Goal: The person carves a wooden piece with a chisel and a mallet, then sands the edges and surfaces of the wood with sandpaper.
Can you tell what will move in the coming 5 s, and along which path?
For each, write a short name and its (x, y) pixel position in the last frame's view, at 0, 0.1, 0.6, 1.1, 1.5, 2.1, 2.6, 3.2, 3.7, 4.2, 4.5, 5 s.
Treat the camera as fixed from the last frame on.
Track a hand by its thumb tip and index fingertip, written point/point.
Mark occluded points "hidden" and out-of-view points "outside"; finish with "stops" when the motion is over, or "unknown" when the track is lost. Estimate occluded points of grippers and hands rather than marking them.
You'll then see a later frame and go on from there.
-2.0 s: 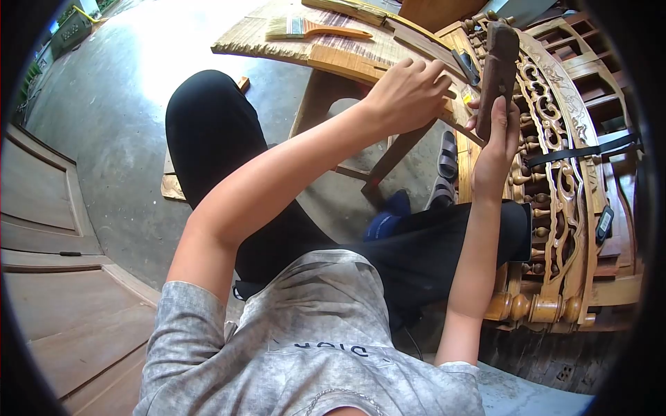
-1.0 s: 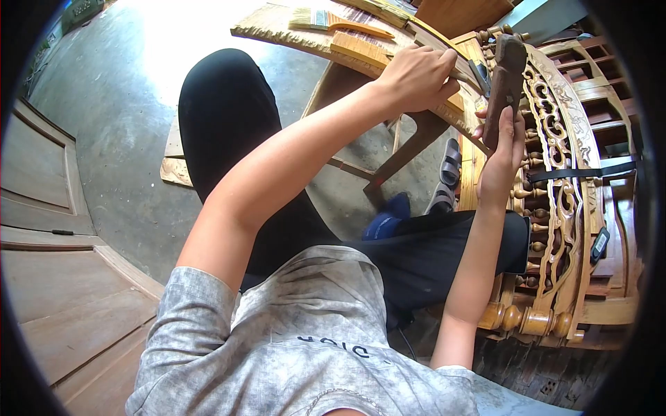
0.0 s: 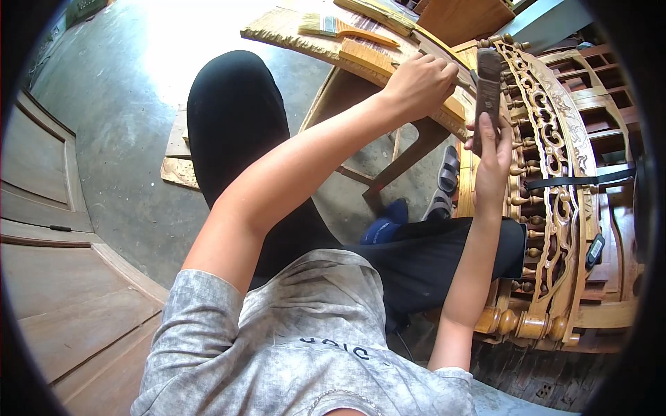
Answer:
dark wooden mallet: (488, 98) (479, 97) (482, 96) (484, 96) (567, 158) (529, 132) (482, 96) (533, 146) (518, 146) (489, 120) (489, 112) (450, 106)
chisel: (464, 86) (460, 83) (461, 83) (463, 81) (463, 72) (460, 72) (452, 65) (449, 64) (442, 65) (440, 64) (437, 63) (435, 62)
left hand: (452, 89)/(445, 77) (452, 89)/(446, 76) (453, 88)/(447, 77) (456, 87)/(446, 77) (455, 78)/(442, 71) (452, 77)/(441, 69) (444, 70)/(434, 62) (441, 68)/(428, 58) (436, 68)/(424, 61) (430, 66)/(421, 60) stops
right hand: (484, 116)/(482, 111) (477, 117)/(478, 109) (479, 116)/(475, 110) (482, 114)/(478, 109) (563, 151)/(556, 141) (517, 130)/(501, 126) (481, 117)/(474, 122) (520, 133)/(507, 125) (494, 126)/(484, 125) (466, 121)/(458, 121) (476, 120)/(469, 114) (438, 121)/(433, 123)

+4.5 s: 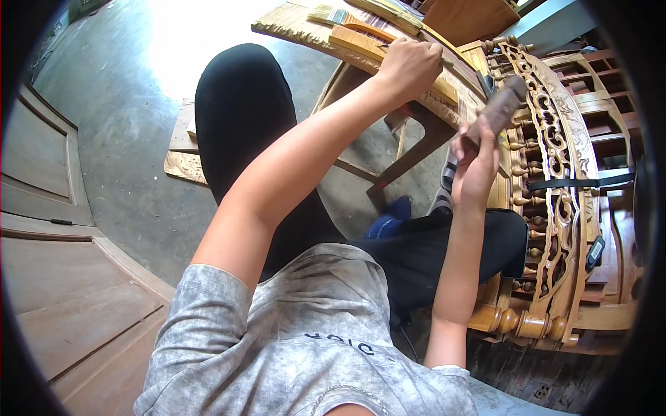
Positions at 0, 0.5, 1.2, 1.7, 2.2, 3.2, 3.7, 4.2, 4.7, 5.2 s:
dark wooden mallet: (495, 112) (458, 106) (463, 102) (493, 118) (515, 122) (474, 100) stops
chisel: (445, 63) (443, 62) (437, 62) (436, 62) (430, 59) (451, 73) (455, 67) (448, 63) stops
left hand: (440, 66)/(429, 59) (438, 66)/(429, 57) (423, 62)/(424, 55) (423, 62)/(422, 57) (417, 60)/(416, 53) (437, 79)/(440, 69) (440, 71)/(446, 61) (429, 61)/(429, 55) (429, 62)/(435, 52) (432, 61)/(436, 55)
right hand: (484, 120)/(476, 114) (446, 120)/(441, 122) (450, 118)/(444, 119) (469, 121)/(461, 118) (493, 125)/(486, 116) (467, 118)/(455, 114) stops

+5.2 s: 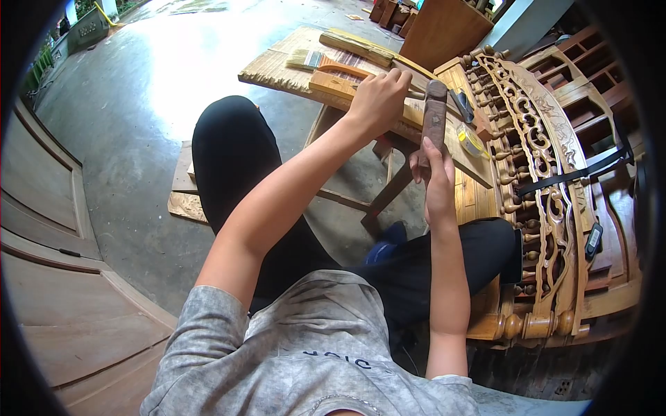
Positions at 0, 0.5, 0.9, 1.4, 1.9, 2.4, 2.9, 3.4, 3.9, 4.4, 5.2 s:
dark wooden mallet: (434, 120) (501, 152) (490, 147) (449, 130) (408, 124) (465, 133) (400, 106) (411, 107) (403, 111) (417, 110) (449, 118)
chisel: (413, 95) (412, 91) (408, 88) (404, 84) (400, 83) (397, 80) (393, 76) (384, 73) (379, 75) stops
left hand: (398, 91)/(401, 85) (400, 86)/(396, 83) (394, 85)/(393, 80) (389, 81)/(388, 78) (384, 82)/(383, 77) (381, 79)/(381, 74) (377, 78)/(376, 72) (373, 76)/(369, 69) (367, 78)/(364, 72) (366, 78)/(364, 73) (362, 77)/(362, 73)
right hand: (428, 140)/(420, 141) (466, 147)/(463, 140) (448, 147)/(447, 139) (411, 144)/(410, 137) (390, 149)/(390, 151) (427, 126)/(424, 122) (388, 133)/(383, 131) (403, 125)/(396, 132) (397, 127)/(389, 133) (407, 127)/(393, 124) (421, 125)/(413, 126)

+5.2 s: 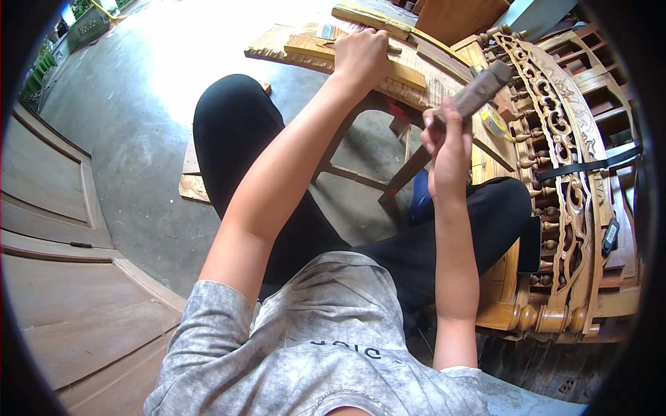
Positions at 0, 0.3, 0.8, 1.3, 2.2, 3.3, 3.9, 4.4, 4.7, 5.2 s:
dark wooden mallet: (476, 95) (420, 89) (421, 92) (426, 93) (427, 92) (436, 83) (453, 91) (523, 136) (411, 98) (498, 130)
chisel: (392, 50) (392, 50) (392, 53) (410, 66) (408, 61) (407, 46) (405, 49) (403, 48) stops
left hand: (378, 50)/(378, 45) (379, 48)/(379, 45) (375, 53)/(373, 39) (393, 62)/(392, 52) (390, 55)/(390, 47) (396, 44)/(389, 41) (389, 49)/(383, 48) (384, 53)/(380, 49) stops
right hand: (445, 100)/(436, 101) (419, 107)/(403, 113) (421, 107)/(404, 115) (422, 106)/(414, 118) (423, 107)/(415, 117) (426, 123)/(422, 116) (422, 111)/(419, 102) (503, 122)/(489, 119) (410, 115)/(398, 120) (471, 116)/(465, 108)

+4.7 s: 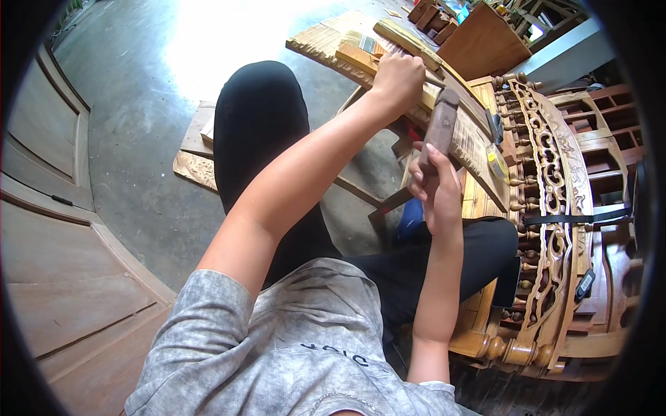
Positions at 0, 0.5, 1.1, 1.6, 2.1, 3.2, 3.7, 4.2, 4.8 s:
dark wooden mallet: (439, 130) (510, 176) (493, 159) (502, 171) (482, 146) (470, 133) (459, 125) (464, 131) (459, 131)
chisel: (432, 80) (433, 79) (429, 79) (424, 78) (421, 77) (416, 74) (413, 73) (431, 98) (436, 98)
left hand: (417, 78)/(414, 73) (414, 78)/(411, 73) (413, 75)/(411, 69) (413, 75)/(411, 68) (416, 73)/(412, 67) (409, 74)/(408, 63) (410, 73)/(409, 63) (458, 108)/(438, 76) (451, 114)/(445, 79)
right hand: (436, 146)/(421, 148) (488, 159)/(483, 150) (468, 149)/(458, 145) (487, 160)/(480, 154) (472, 151)/(458, 143) (463, 145)/(450, 137) (455, 142)/(445, 141) (463, 146)/(446, 140) (462, 148)/(443, 143)

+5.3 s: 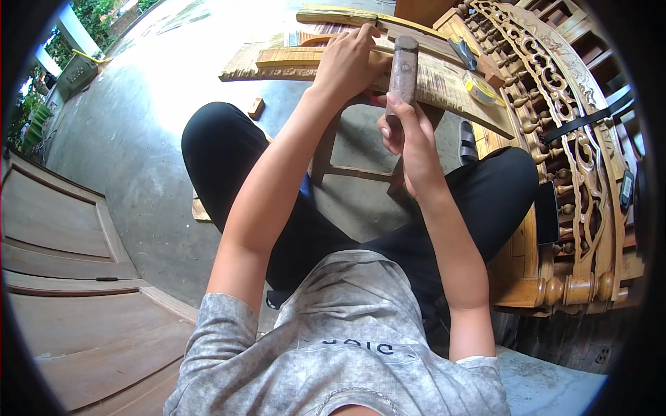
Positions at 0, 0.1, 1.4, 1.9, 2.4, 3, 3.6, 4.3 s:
dark wooden mallet: (402, 79) (403, 81) (425, 69) (425, 69) (425, 69) hidden hidden hidden
light wooden workpiece: (306, 56) (306, 56) (328, 57) (336, 21) (369, 9) (357, 15) (358, 41) (371, 63)
black sandpaper block: (463, 53) (463, 53) (460, 48) (462, 27) (437, 21) (410, 28) (403, 38) (396, 54)
left hand: (389, 58)/(373, 35) (389, 59)/(374, 40) (284, 68)/(261, 51) (283, 8)/outside outside outside (297, 25)/(325, 15) (354, 63)/(385, 66)
right hand: (393, 95)/(385, 104) (393, 96)/(386, 105) (459, 53)/(470, 43) (470, 37)/(481, 25) (450, 35)/(449, 20) (401, 36)/(406, 22) (389, 48)/(404, 26) (386, 58)/(395, 47)

